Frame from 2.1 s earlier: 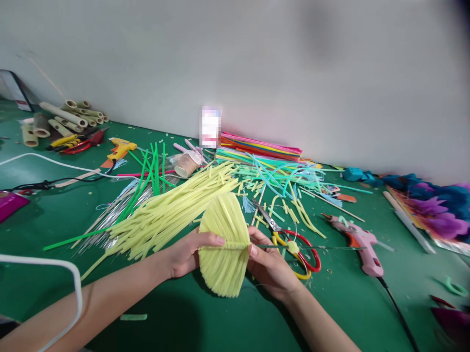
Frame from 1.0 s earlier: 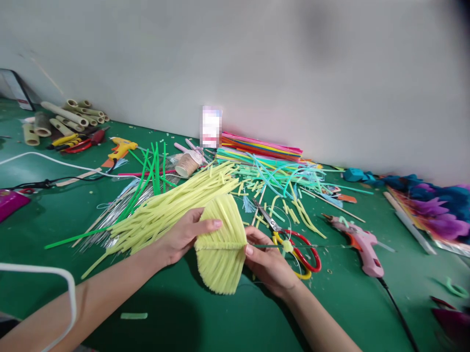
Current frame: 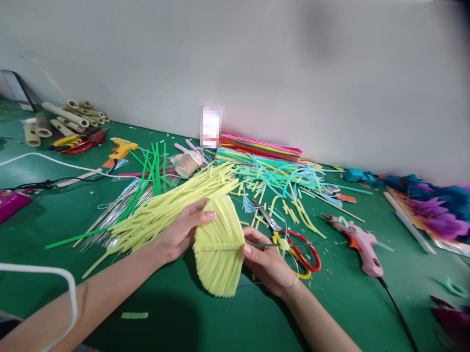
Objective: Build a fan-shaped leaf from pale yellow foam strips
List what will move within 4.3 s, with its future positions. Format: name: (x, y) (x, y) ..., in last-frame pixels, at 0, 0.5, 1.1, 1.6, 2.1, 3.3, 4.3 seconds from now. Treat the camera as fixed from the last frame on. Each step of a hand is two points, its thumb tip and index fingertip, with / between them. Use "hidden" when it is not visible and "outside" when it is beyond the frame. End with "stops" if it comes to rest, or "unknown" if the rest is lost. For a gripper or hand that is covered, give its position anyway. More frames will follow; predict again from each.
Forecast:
pale yellow fan-shaped leaf on wire stem: (219, 246) (219, 248) (222, 244) (231, 220) (227, 226) (230, 229) (231, 225)
left hand: (218, 214)/(225, 207) (220, 218)/(226, 216) (208, 201)/(214, 205) (221, 213)/(225, 214) (222, 212)/(226, 219) (232, 243)/(237, 230) (234, 249)/(239, 233)
right hand: (243, 248)/(242, 242) (243, 249)/(240, 242) (248, 242)/(244, 236) (255, 232)/(251, 221) (238, 243)/(235, 242) (238, 247)/(234, 244) (238, 247)/(240, 258)

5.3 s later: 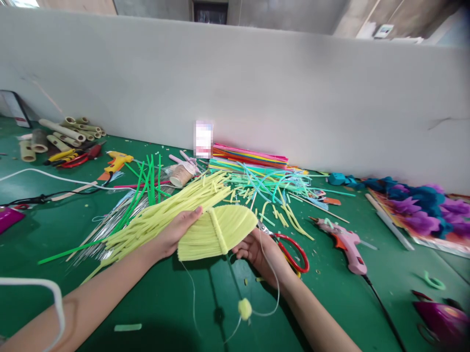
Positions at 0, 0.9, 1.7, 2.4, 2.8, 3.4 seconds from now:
pale yellow fan-shaped leaf on wire stem: (218, 232) (226, 233) (229, 227) (226, 222) (225, 224) (230, 232)
left hand: (204, 208)/(212, 224) (211, 221)/(218, 221) (211, 225)/(218, 223) (210, 218)/(214, 217) (210, 217)/(216, 215) (191, 198)/(191, 187)
right hand: (252, 222)/(236, 232) (252, 222)/(239, 218) (254, 220)/(243, 217) (247, 225)/(239, 220) (243, 230)/(234, 227) (255, 225)/(249, 223)

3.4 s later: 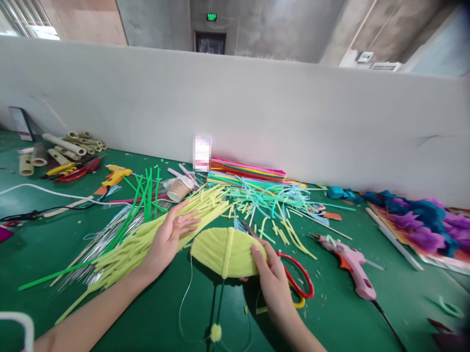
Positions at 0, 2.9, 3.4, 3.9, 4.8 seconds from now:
pale yellow fan-shaped leaf on wire stem: (228, 252) hidden hidden (211, 237) (222, 231)
single pale yellow fuzzy strip: hidden hidden hidden (219, 269) (233, 260)

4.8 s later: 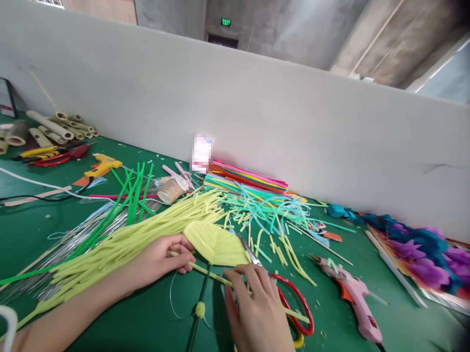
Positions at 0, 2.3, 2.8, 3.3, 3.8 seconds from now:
pale yellow fan-shaped leaf on wire stem: (215, 244) (209, 273) (209, 272) (209, 274) (207, 275)
single pale yellow fuzzy strip: (224, 282) (200, 324) (196, 312) (199, 307) (198, 310)
left hand: (198, 255)/(196, 255) (184, 285)/(179, 288) (183, 282)/(179, 288) (181, 280)/(179, 286) (186, 278)/(183, 289)

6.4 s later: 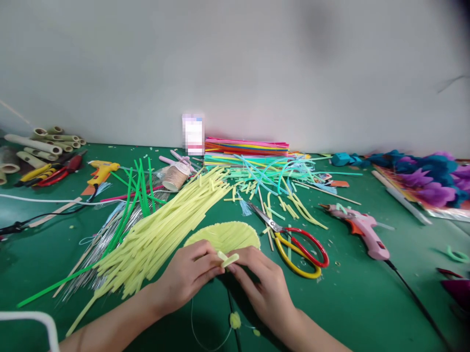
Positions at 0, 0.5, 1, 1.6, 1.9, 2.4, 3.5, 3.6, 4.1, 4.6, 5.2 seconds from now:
pale yellow fan-shaped leaf on wire stem: (223, 239) (221, 239) (219, 239) (220, 239) (221, 239) (226, 228) (223, 230) stops
single pale yellow fuzzy strip: (226, 261) (220, 261) (224, 265) (219, 270) (224, 265) (230, 252) (223, 257) (223, 258) (220, 252) stops
left hand: (220, 267)/(227, 269) (213, 254)/(215, 262) (216, 274)/(231, 266) (219, 273)/(219, 282) (217, 269)/(227, 269) (208, 244)/(216, 247) (215, 249)/(221, 254) (216, 251)/(222, 253) (219, 250)/(224, 254) (222, 256)/(223, 260) (223, 256)/(222, 260)
right hand: (233, 267)/(225, 266) (231, 271)/(224, 270) (228, 270)/(230, 271) (221, 286)/(223, 262) (232, 262)/(227, 267) (256, 236)/(250, 238) (238, 268)/(222, 258) (235, 267)/(222, 260) (233, 259)/(224, 255) (234, 260)/(225, 250) (235, 262)/(219, 248)

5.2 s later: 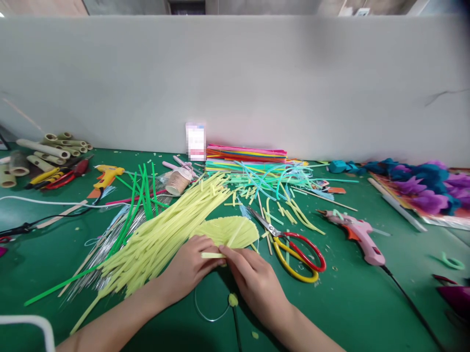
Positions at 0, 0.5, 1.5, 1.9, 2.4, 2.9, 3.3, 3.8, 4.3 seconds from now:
left hand: (224, 259)/(223, 262) (227, 286)/(243, 276) (211, 254)/(213, 254) (211, 262)/(216, 256) (221, 257)/(213, 266) (214, 257)/(219, 257) (211, 253)/(215, 260) (211, 253)/(213, 261) (217, 264)/(224, 240)
right hand: (235, 265)/(220, 250) (236, 261)/(225, 247) (232, 259)/(231, 250) (232, 258)/(233, 255) (231, 262)/(223, 255) (240, 254)/(235, 259) (243, 250)/(244, 255) (243, 251)/(244, 256) (235, 261)/(232, 263)

